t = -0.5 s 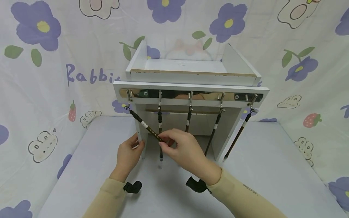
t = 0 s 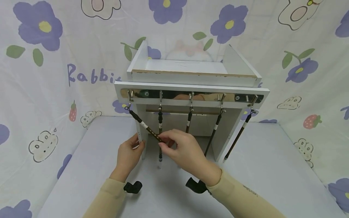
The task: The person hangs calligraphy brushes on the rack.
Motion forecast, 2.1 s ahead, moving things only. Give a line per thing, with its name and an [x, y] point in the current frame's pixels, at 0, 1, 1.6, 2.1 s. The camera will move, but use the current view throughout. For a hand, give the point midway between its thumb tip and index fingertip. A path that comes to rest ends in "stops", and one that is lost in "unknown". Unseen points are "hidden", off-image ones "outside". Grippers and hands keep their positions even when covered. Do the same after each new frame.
dark calligraphy brush with white band: [154, 134] [154, 134] [142, 140] [140, 139]
right hand: [164, 139] [164, 141] [149, 141] [147, 141]

